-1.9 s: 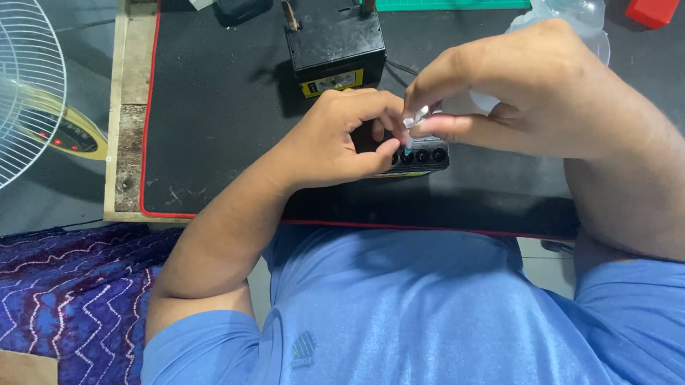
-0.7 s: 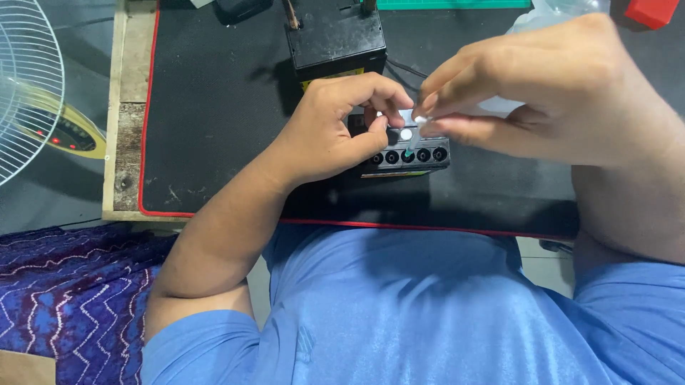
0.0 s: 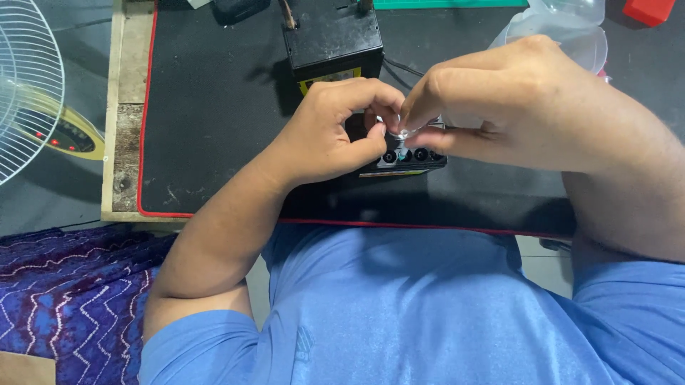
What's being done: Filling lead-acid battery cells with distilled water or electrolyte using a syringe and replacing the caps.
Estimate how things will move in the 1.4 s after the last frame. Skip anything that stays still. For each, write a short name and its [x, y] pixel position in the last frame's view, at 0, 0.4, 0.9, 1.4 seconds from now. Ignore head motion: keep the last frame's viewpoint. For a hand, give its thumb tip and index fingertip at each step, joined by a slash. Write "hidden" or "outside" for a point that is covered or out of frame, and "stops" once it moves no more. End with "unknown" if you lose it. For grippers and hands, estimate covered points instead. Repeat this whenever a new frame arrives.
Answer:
left hand: [380, 128]/[401, 120] [409, 162]/[404, 148] stops
right hand: [412, 139]/[420, 132] [411, 139]/[415, 138] [419, 142]/[423, 128] [421, 118]/[435, 108]

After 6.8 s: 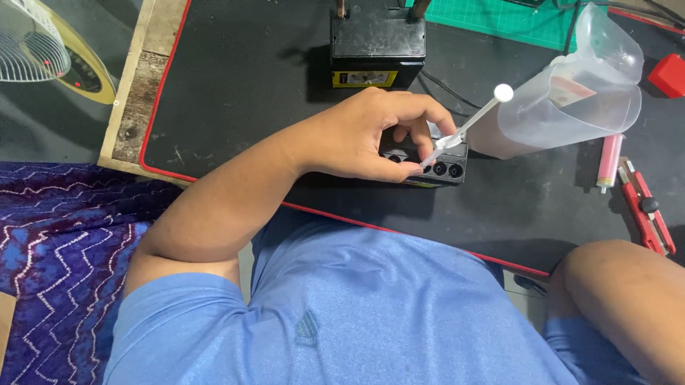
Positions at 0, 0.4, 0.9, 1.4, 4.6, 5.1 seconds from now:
clear syringe with white plunger and green tip: [454, 139] [454, 139] [454, 139] [455, 130] hidden [469, 140]
left hand: [414, 167]/[449, 139] [415, 167]/[450, 139] [416, 166]/[450, 138] [430, 168]/[446, 137] [426, 81]/[424, 107] [430, 93]/[422, 107]

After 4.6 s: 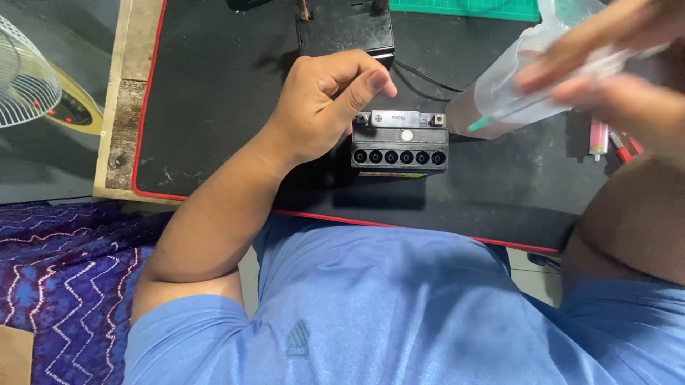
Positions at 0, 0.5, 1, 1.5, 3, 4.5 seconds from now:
clear syringe with white plunger and green tip: hidden [430, 127] [532, 94] [403, 142] [410, 134] [414, 129]
left hand: [380, 74]/[388, 98] [388, 84]/[385, 99] [393, 95]/[389, 103] [386, 167]/[387, 139] [402, 159]/[397, 148] [398, 158]/[397, 149]
right hand: [529, 102]/[508, 84] [423, 121]/[425, 109] [403, 143]/[396, 126] [399, 146]/[399, 137] [408, 122]/[431, 99] [429, 114]/[442, 89]

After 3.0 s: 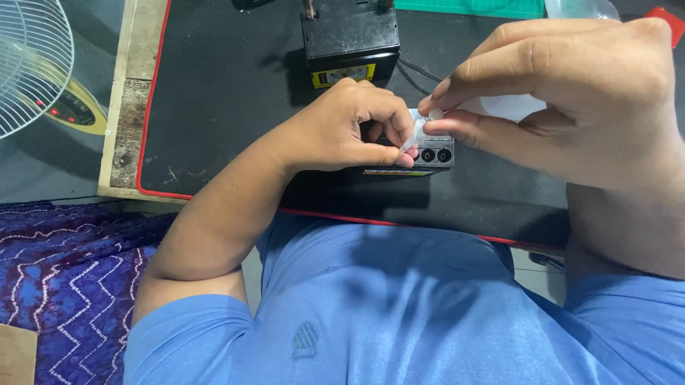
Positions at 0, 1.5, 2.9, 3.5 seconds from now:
right hand: [418, 120]/[441, 97] [438, 112]/[452, 87] [448, 113]/[495, 71] [470, 91]/[397, 101]

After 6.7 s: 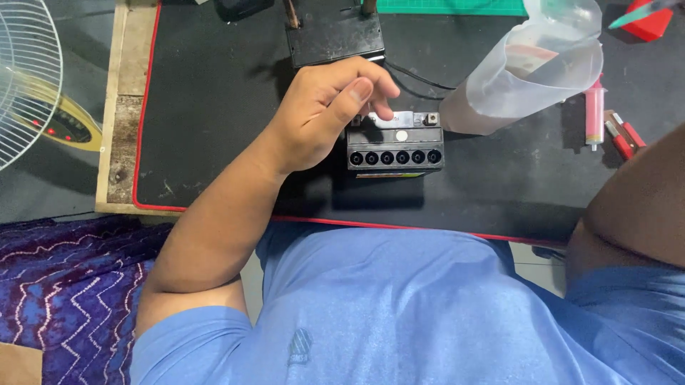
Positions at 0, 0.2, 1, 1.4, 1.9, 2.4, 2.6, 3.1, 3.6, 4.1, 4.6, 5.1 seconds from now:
clear syringe with white plunger and green tip: hidden hidden hidden hidden [396, 149] [399, 143] [401, 143] [401, 142] [402, 139] [406, 133] [411, 128] [412, 128]
left hand: [365, 84]/[394, 96] [363, 74]/[388, 94] [368, 80]/[387, 98] [372, 87]/[383, 106] [372, 106]/[378, 126] [399, 168]/[392, 156] stops

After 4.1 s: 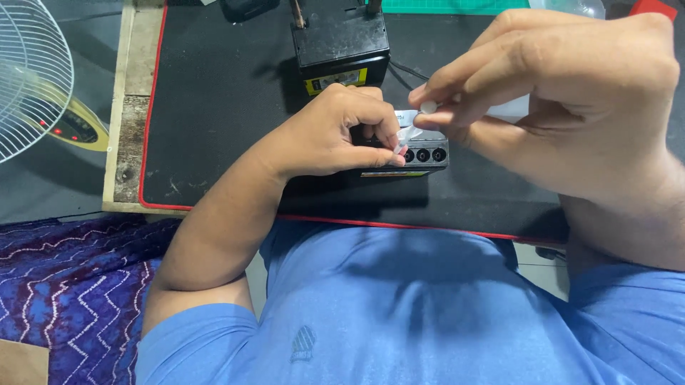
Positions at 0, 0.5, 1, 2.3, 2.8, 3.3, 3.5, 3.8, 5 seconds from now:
left hand: [402, 162]/[391, 152] [403, 163]/[393, 154] [402, 163]/[393, 156] [401, 164]/[392, 153] [401, 163]/[390, 154] [401, 164]/[390, 154] [401, 164]/[394, 153] [400, 163]/[391, 150] [392, 118]/[400, 107]
right hand: [409, 110]/[450, 121] [418, 98]/[478, 128] [426, 93]/[479, 97] [426, 100]/[498, 61] [427, 100]/[508, 56] [428, 99]/[453, 56] [430, 116]/[401, 71] [454, 82]/[375, 116] unknown

